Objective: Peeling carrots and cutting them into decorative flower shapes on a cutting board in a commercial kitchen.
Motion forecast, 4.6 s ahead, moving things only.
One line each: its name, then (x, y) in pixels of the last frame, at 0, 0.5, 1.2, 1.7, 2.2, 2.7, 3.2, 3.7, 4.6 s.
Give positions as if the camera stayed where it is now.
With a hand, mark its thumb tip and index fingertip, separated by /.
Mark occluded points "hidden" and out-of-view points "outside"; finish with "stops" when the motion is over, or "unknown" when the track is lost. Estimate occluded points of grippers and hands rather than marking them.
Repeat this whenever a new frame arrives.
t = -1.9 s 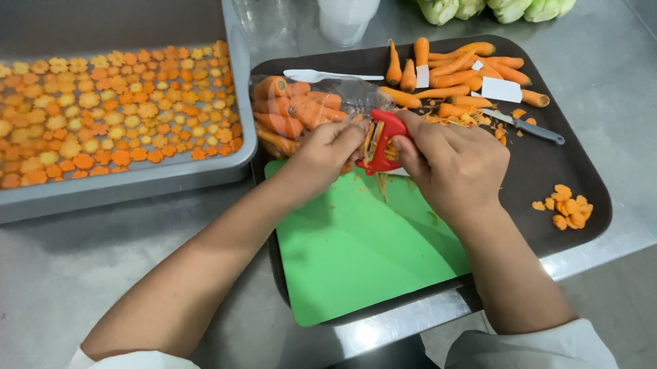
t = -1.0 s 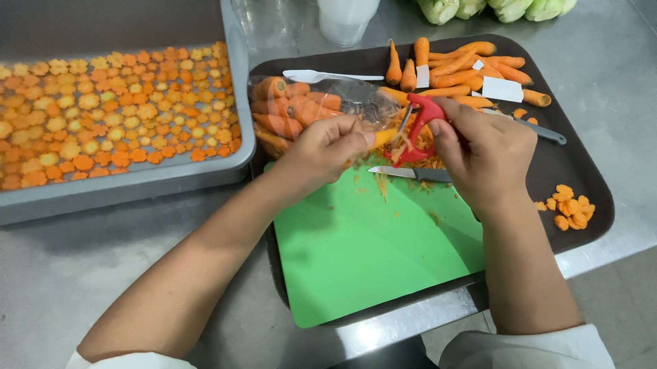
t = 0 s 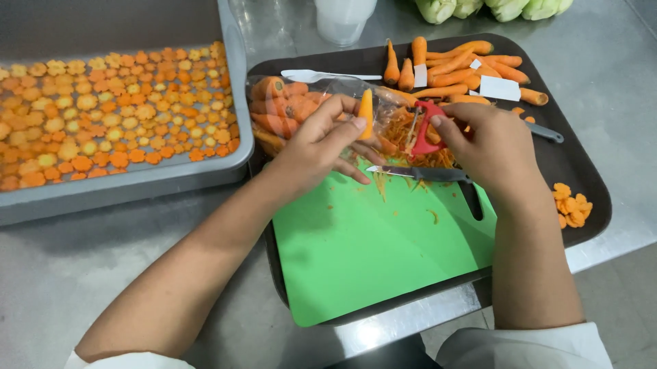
small peeled carrot: (365, 114) (368, 121) (372, 132) (378, 139) (373, 132) (347, 199) hidden hidden hidden
red vegetable peeler: (430, 128) (427, 162) (417, 163) (417, 163) (417, 163) (437, 163) (452, 122) stops
gray-handled paring knife: (419, 173) (419, 173) (419, 173) (419, 173) (419, 173) (419, 173) (419, 173) (434, 164) (386, 237)
left hand: (366, 122)/(370, 124) (371, 127)/(370, 131) (377, 133)/(371, 131) (387, 152)/(375, 139) (379, 137)/(379, 130) (353, 206)/(352, 197) (321, 238)/(340, 237) (310, 252)/(337, 241) (339, 231)/(339, 243)
right hand: (439, 118)/(437, 122) (383, 160)/(381, 133) (412, 131)/(408, 134) (415, 121)/(410, 139) (452, 101)/(451, 145) (449, 187)/(453, 150) (454, 152)/(467, 137) (452, 177)/(462, 169) (406, 264)/(389, 238)

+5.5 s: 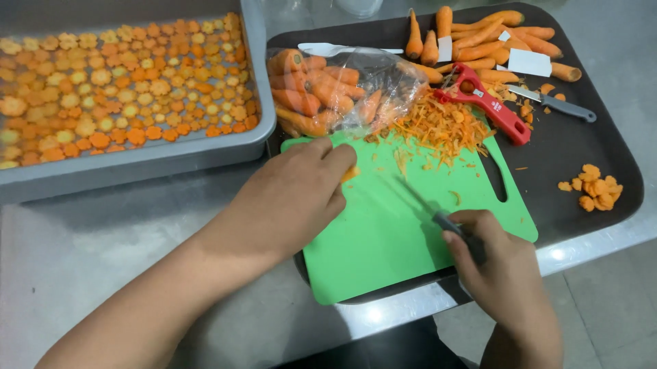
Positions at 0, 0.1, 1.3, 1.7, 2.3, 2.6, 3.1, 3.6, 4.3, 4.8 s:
small peeled carrot: (349, 174) (345, 169) (334, 172) (340, 182) (356, 195) (356, 194) (360, 192) (345, 133) (344, 142) (351, 137)
gray-handled paring knife: (439, 217) (418, 230) (394, 249) (453, 224) (460, 228) (449, 224) (437, 203) (354, 135) (359, 160) (374, 155)
left hand: (328, 188)/(337, 179) (322, 183)/(332, 173) (322, 172)/(319, 166) (314, 180)/(324, 173) (325, 187)/(347, 194) (317, 194)/(339, 200) (353, 201)/(366, 188) (353, 142)/(346, 118) (351, 162)/(335, 133) (347, 149)/(346, 127)
right hand: (449, 237)/(455, 222) (431, 244)/(432, 234) (414, 264)/(421, 254) (475, 235)/(481, 228) (482, 242)/(483, 237) (470, 241)/(476, 237) (450, 217)/(457, 206) (381, 146)/(356, 103) (384, 176)/(359, 129) (392, 170)/(371, 125)

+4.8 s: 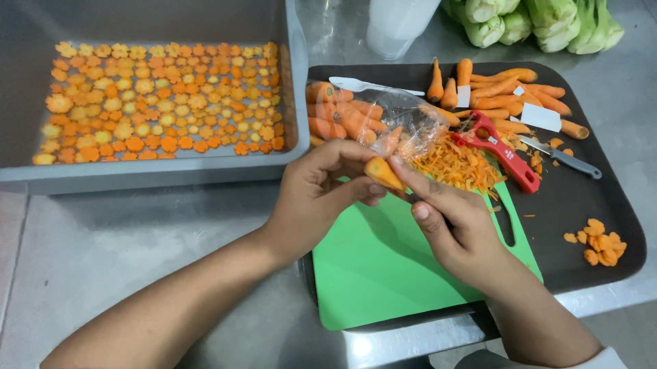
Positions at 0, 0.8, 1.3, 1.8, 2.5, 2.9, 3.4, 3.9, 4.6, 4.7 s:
small peeled carrot: (383, 174) (381, 183) (381, 192) (386, 195) (384, 183) (379, 182) stops
left hand: (378, 186)/(378, 164) (374, 195)/(374, 170) (379, 207)/(377, 185) (383, 211)/(380, 190) (379, 199)/(376, 177) (382, 199)/(378, 174) (379, 199)/(378, 170) (377, 199)/(372, 177) (376, 194)/(368, 179) (375, 194)/(367, 179)
right hand: (417, 209)/(399, 164) (417, 213)/(394, 174) (413, 219)/(394, 187) (413, 221)/(400, 191) (428, 207)/(399, 174) (429, 207)/(397, 171) (427, 208)/(397, 173) (420, 207)/(392, 175) stops

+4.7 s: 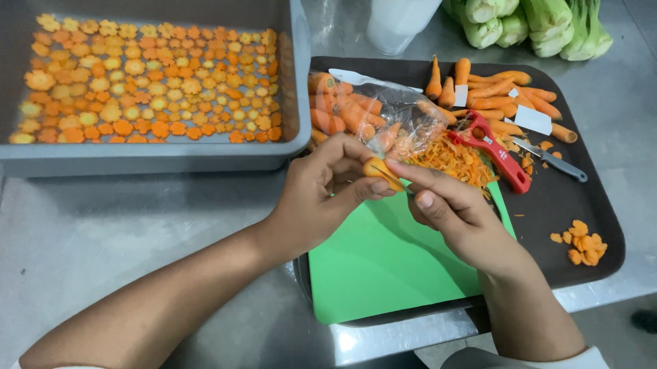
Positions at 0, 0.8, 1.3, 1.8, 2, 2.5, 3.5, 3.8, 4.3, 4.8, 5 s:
gray-handled paring knife: (410, 191) (415, 191) (409, 187) (424, 163) (433, 159) (412, 187) (416, 190) (417, 191) (412, 195) (407, 189) (410, 190)
left hand: (382, 186)/(373, 171) (390, 188)/(379, 168) (382, 179)/(370, 164) (384, 178)/(373, 158) (383, 179)/(376, 158) (384, 181)/(379, 162) (385, 177)/(391, 148) (382, 181)/(390, 150) (386, 193)/(390, 160) (381, 188)/(386, 154) (382, 187)/(385, 155)
right hand: (422, 199)/(395, 166) (434, 195)/(398, 159) (417, 197)/(397, 158) (436, 178)/(421, 144) (443, 165)/(428, 128) (416, 197)/(399, 158) (419, 200)/(404, 160) (419, 203)/(405, 162) (415, 210)/(404, 173) (413, 205)/(406, 170) (413, 203)/(403, 167)

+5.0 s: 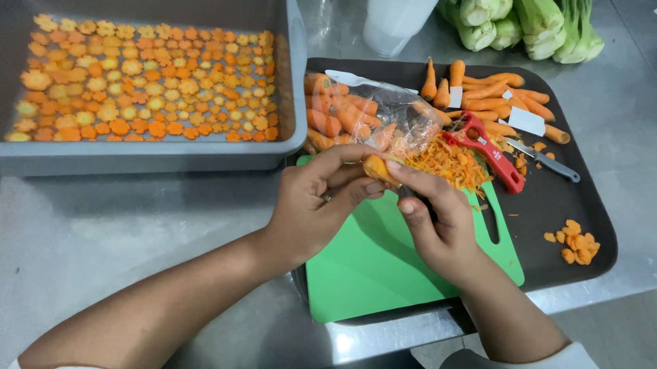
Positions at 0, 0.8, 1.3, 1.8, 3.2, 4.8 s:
gray-handled paring knife: (403, 192) (397, 187) (396, 190) (398, 188) (440, 143) (472, 165)
left hand: (375, 189)/(378, 157) (371, 180)/(375, 145) (373, 183)/(376, 154) (376, 187)/(379, 153) (384, 185)/(388, 163) (387, 263)/(396, 254)
right hand: (406, 205)/(396, 169) (411, 200)/(390, 160) (407, 199)/(386, 163) (409, 198)/(389, 166) (448, 153)/(426, 124) (448, 146)/(449, 194)

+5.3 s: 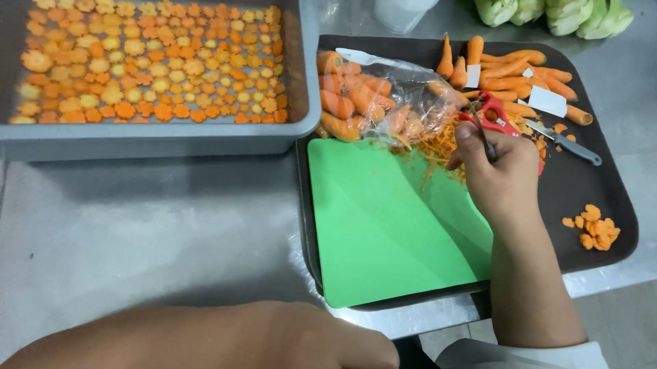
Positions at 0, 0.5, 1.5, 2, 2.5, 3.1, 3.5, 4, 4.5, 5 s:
small peeled carrot: hidden hidden (386, 168) (385, 165) (387, 174) (386, 176) (382, 169) (369, 159) stops
gray-handled paring knife: (488, 146) (488, 145) (405, 190) (405, 187) (404, 195) (402, 194) (398, 188) (387, 178) stops
left hand: outside outside (376, 180)/(383, 147) (375, 178)/(386, 142) (377, 186)/(385, 155) (377, 192)/(379, 165) (375, 181)/(378, 155) (364, 171)/(364, 147) stops
right hand: (463, 124)/(451, 166) (464, 125)/(447, 158) (417, 201)/(393, 156) (411, 201)/(394, 154) (411, 210)/(399, 166) (409, 206)/(397, 169) (403, 198)/(388, 157) (398, 188)/(377, 148) stops

